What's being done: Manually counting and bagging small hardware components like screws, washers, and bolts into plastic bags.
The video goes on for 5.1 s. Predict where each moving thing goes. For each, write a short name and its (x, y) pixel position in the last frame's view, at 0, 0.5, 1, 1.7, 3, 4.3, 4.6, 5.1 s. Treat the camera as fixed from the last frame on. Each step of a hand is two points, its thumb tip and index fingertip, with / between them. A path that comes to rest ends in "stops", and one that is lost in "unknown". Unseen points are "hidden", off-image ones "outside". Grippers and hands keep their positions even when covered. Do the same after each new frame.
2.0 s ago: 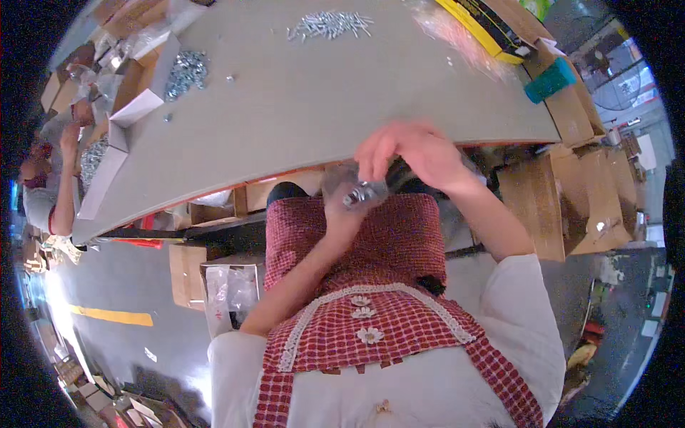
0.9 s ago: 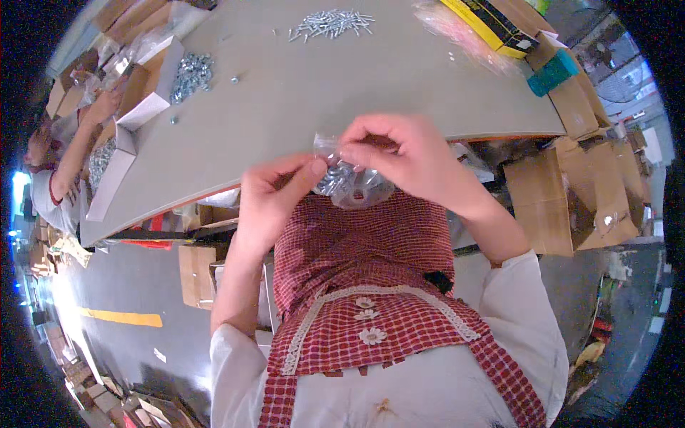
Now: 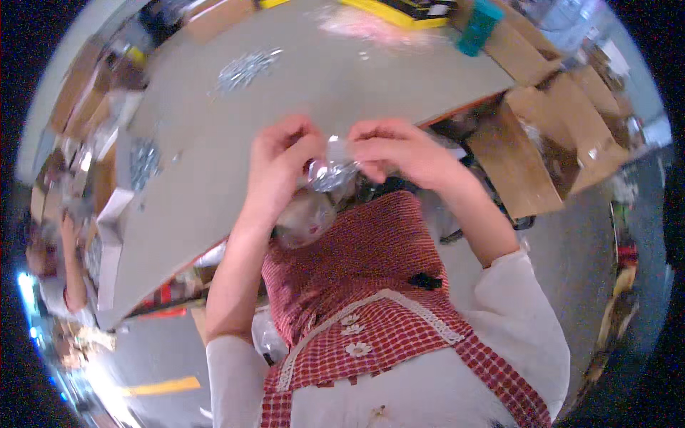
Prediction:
small clear plastic bag: (365, 56) (365, 56) (333, 74) (271, 194) (266, 195) (274, 214) (268, 203) (237, 198)
left hand: (321, 139)/(318, 150) (262, 138)/(263, 134) (265, 134)/(266, 128) (271, 173)/(275, 173) (274, 183)/(273, 186) (277, 196)/(275, 197) (269, 205)/(261, 209) (232, 174)/(246, 175)
right hand: (352, 152)/(352, 160) (478, 98)/(474, 90) (342, 86)/(340, 75) (294, 172)/(290, 163) (284, 201)/(279, 183) (288, 197)/(289, 189) (304, 181)/(295, 172) (277, 195)/(261, 189)

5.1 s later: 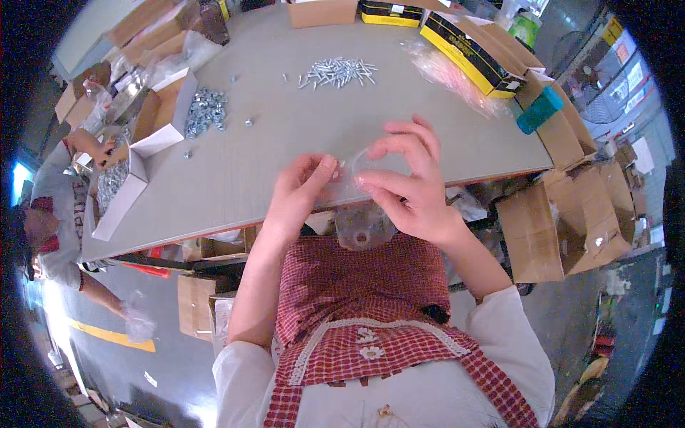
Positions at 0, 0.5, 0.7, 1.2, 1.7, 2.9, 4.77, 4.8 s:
small clear plastic bag: (345, 182) (285, 167) (253, 180) (227, 248) (283, 259) hidden hidden hidden
handful of silver nuts: hidden hidden hidden (222, 114) (271, 118) hidden hidden hidden
left hand: (331, 159)/(338, 165) (263, 160)/(257, 157) (245, 183)/(237, 168) (238, 235)/(228, 240) (295, 254)/(286, 254) (385, 241)/(371, 231) (382, 233)/(370, 223) (379, 233)/(367, 222)
right hand: (373, 194)/(366, 184) (330, 199)/(308, 181) (285, 200)/(268, 185) (230, 144)/(221, 117) (281, 91)/(274, 94) (369, 113)/(377, 90) (374, 167)/(367, 198) (379, 177)/(371, 209)

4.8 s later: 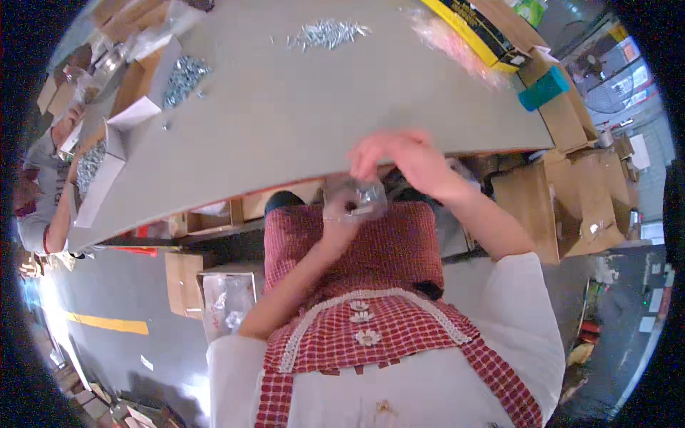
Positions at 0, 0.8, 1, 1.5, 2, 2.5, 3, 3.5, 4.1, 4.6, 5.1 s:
small clear plastic bag: hidden (325, 244) (307, 251) (344, 212) (383, 203) hidden hidden hidden hidden hidden hidden
small clear plastic bag: hidden hidden hidden hidden hidden hidden (429, 115) (375, 192) (373, 178) (378, 190) (376, 198)
left hand: (372, 206)/(360, 194) (346, 254)/(341, 228) (334, 264)/(332, 230) (327, 203)/(327, 203) (368, 185)/(368, 184) (318, 129)/(321, 124) (331, 140)/(331, 138) (364, 178)/(371, 169) (384, 190)/(371, 187) (372, 191)/(373, 188) (370, 193)/(370, 188)
right hand: (375, 146)/(365, 181) (351, 238)/(326, 236) (332, 248)/(327, 245) (356, 207)/(354, 190) (411, 210)/(415, 204) (504, 130)/(506, 124) (439, 142)/(441, 132) (388, 184)/(391, 175) (372, 204)/(387, 196) (379, 212)/(397, 203) (375, 211)/(391, 199)

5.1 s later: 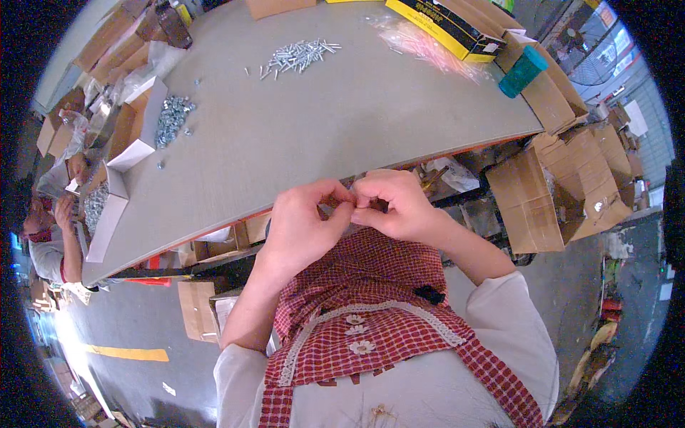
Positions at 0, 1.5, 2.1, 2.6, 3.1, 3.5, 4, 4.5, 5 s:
small clear plastic bag: (352, 210) (319, 208) (298, 160) (254, 168) (248, 167) (295, 249) hidden hidden hidden
handful of silver screws: hidden hidden hidden hidden (325, 84) (335, 88) (340, 116) hidden hidden
left hand: (345, 206)/(346, 201) (301, 179)/(305, 190) (276, 152)/(272, 150) (269, 159)/(256, 166) (268, 158)/(255, 165) (320, 247)/(306, 251) (368, 225)/(356, 213) (366, 224)/(352, 209) (366, 218)/(351, 206)
right hand: (353, 223)/(368, 209) (345, 208)/(333, 195) (342, 192)/(324, 175) (284, 127)/(272, 118) (329, 132)/(324, 96) (351, 91)/(343, 79) (342, 129)/(340, 109) (326, 129)/(324, 167) (363, 117)/(385, 82)

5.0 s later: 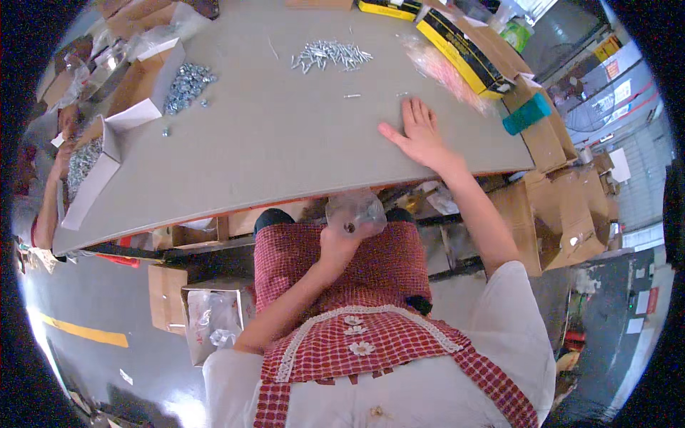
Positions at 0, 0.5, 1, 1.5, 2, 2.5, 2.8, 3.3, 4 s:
handful of silver nuts: hidden hidden (216, 100) (271, 94) (283, 100) (276, 107) (273, 116) hidden hidden
left hand: (369, 225)/(355, 211) (375, 224)/(362, 211) (382, 229)/(369, 219) (381, 227)/(366, 217) (381, 227)/(367, 214) (376, 225)/(358, 208) (374, 225)/(359, 213) (373, 223)/(356, 216) (359, 231)/(348, 219)
right hand: (384, 128)/(408, 99) (285, 108)/(288, 74) (225, 123)/(228, 87) (262, 82)/(254, 76) (279, 97)/(274, 90) (272, 93)/(259, 97) (275, 100)/(263, 114) (338, 170)/(335, 175) (391, 224)/(386, 224)

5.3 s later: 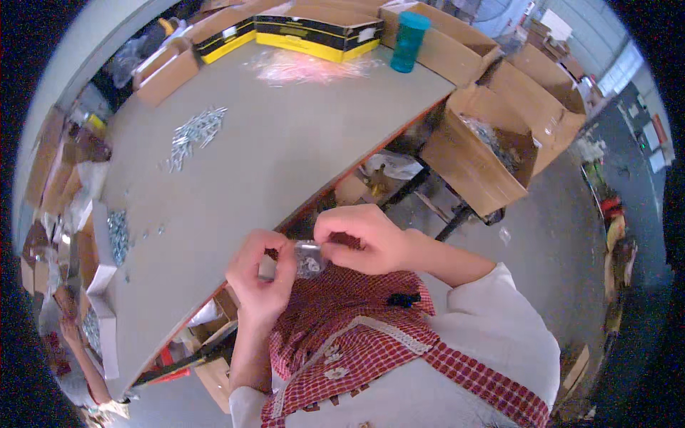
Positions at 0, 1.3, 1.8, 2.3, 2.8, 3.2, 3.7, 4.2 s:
small clear plastic bag: hidden hidden (263, 175) (273, 244) (271, 253) (278, 253) (260, 250) (260, 250)
left hand: (287, 248)/(284, 248) (239, 213)/(232, 205) (248, 194)/(231, 181) (258, 231)/(253, 228) (266, 243)/(272, 247) (271, 246)/(276, 248) (260, 249)/(259, 249) (263, 251)/(261, 252)
right hand: (325, 255)/(329, 245) (307, 71)/(308, 61) (286, 178)/(280, 176) (282, 235)/(284, 232) (275, 259)/(282, 252) (279, 251)/(292, 254) (275, 260)/(264, 243) (274, 252)/(266, 241)

